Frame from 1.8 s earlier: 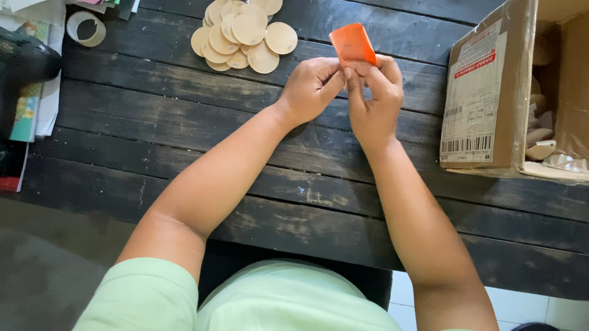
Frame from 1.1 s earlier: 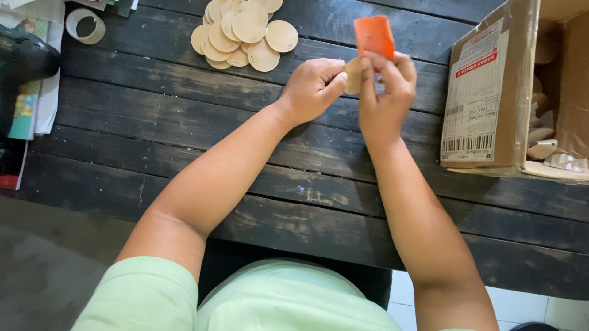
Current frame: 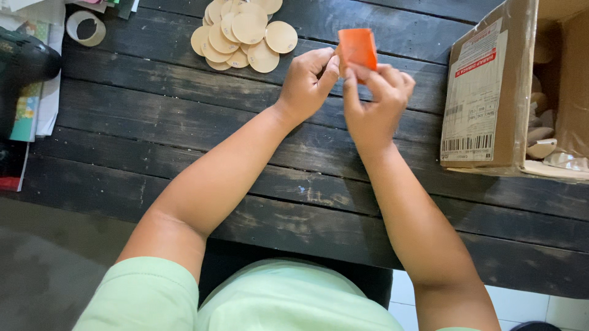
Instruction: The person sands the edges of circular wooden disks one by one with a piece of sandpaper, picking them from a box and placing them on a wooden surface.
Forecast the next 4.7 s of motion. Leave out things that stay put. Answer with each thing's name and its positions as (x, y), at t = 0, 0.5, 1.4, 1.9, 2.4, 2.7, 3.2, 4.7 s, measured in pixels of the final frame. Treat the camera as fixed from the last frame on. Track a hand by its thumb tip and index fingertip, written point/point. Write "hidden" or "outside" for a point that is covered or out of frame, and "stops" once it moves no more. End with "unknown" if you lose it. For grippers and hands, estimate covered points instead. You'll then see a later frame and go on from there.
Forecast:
orange folded sandpaper: (357, 50) (371, 45) (360, 50) (359, 51) (362, 49) (378, 46) (375, 45) (359, 48)
round wooden disk: (339, 57) (349, 52) (341, 49) (340, 48) (342, 47) (350, 48) (350, 50) (339, 58)
right hand: (352, 70)/(349, 68) (359, 67)/(357, 62) (350, 71)/(349, 65) (349, 74)/(348, 67) (351, 72)/(350, 65) (362, 66)/(361, 59) (360, 67)/(358, 60) (351, 72)/(348, 65)

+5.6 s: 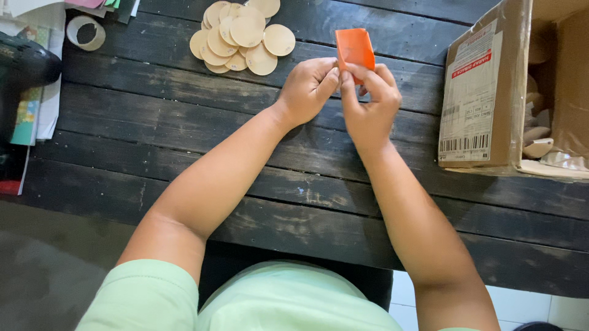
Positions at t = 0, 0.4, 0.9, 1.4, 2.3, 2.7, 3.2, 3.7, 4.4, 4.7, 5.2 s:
orange folded sandpaper: (355, 50) (356, 48) (355, 48) (350, 46) (370, 45) (380, 45) (354, 48) (357, 46) (377, 40) (376, 40) (364, 42)
round wooden disk: hidden hidden hidden hidden (347, 68) (348, 59) (333, 52) (337, 55) (349, 61) (350, 64) (345, 62)
left hand: (339, 70)/(343, 84) (341, 74)/(333, 88) (343, 73)/(348, 85) (342, 72)/(345, 86) (336, 65)/(326, 82) (335, 61)/(330, 80) (334, 59)/(331, 78) (334, 61)/(332, 80) (337, 66)/(328, 84) stops
right hand: (349, 74)/(345, 67) (354, 71)/(350, 64) (346, 72)/(345, 64) (346, 72)/(342, 65) (358, 68)/(357, 58) (367, 66)/(364, 57) (348, 72)/(345, 62) (353, 72)/(348, 61) (363, 69)/(362, 54) (364, 66)/(363, 55) (358, 71)/(356, 57)

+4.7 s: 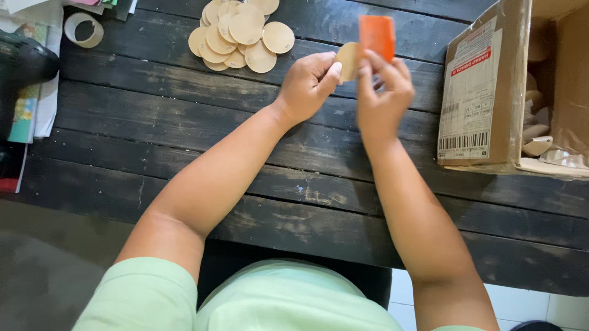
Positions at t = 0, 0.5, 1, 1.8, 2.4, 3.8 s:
orange folded sandpaper: (376, 38) (364, 39) (353, 45) (381, 39) (355, 46) (363, 40)
round wooden disk: (350, 62) (345, 59) (346, 59) (347, 59) (336, 56) (343, 62)
right hand: (364, 64)/(363, 53) (358, 68)/(356, 55) (350, 68)/(345, 62) (371, 59)/(367, 57) (351, 69)/(350, 61) (357, 65)/(352, 62)

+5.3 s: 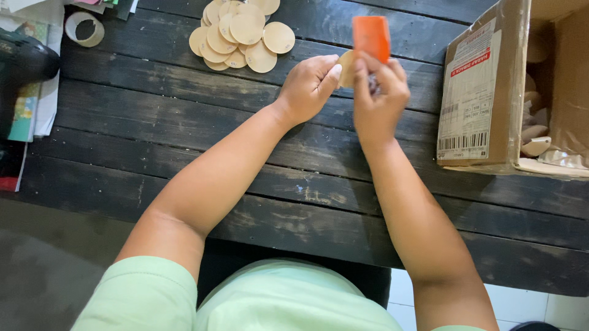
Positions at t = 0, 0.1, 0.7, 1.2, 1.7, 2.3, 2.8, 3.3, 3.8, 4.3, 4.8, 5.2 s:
orange folded sandpaper: (371, 39) (355, 43) (352, 46) (353, 45) (363, 42) (380, 39) (373, 39) (375, 38) (366, 42) (390, 36) (427, 31) (437, 35)
round wooden disk: (349, 69) (347, 67) (334, 54) (334, 53) (342, 56) (349, 62) (350, 68) (351, 68) (344, 57) (345, 57) (311, 12) (305, 19)
left hand: (340, 67)/(332, 84) (342, 66)/(339, 83) (333, 56)/(334, 77) (331, 55)/(334, 75) (333, 57)/(333, 76) (337, 62)/(332, 82) (339, 66)/(331, 85) (338, 66)/(328, 82) (333, 56)/(329, 76) (331, 56)/(329, 77) (302, 27)/(317, 43) (296, 24)/(304, 12)
right hand: (361, 64)/(357, 57) (349, 69)/(345, 60) (348, 70)/(346, 60) (349, 70)/(347, 61) (354, 68)/(353, 58) (367, 62)/(363, 55) (362, 63)/(358, 56) (363, 62)/(360, 55) (355, 68)/(355, 58) (376, 57)/(375, 49) (411, 54)/(412, 42) (422, 55)/(423, 43)

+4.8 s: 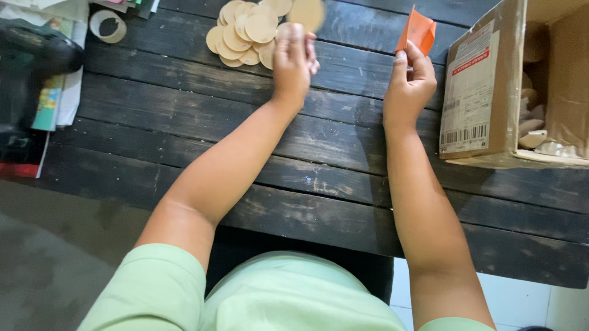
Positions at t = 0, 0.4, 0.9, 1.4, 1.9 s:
orange folded sandpaper: (417, 33) (428, 37) (426, 35) (403, 39) (390, 37)
left hand: (299, 29)/(313, 45) (293, 27)/(300, 16) (344, 43)/(349, 31) (538, 56)/(556, 56) (500, 54)/(503, 52)
right hand: (403, 55)/(403, 44) (414, 57)/(415, 45) (410, 58)/(412, 44) (391, 58)/(391, 46) (375, 59)/(372, 43)

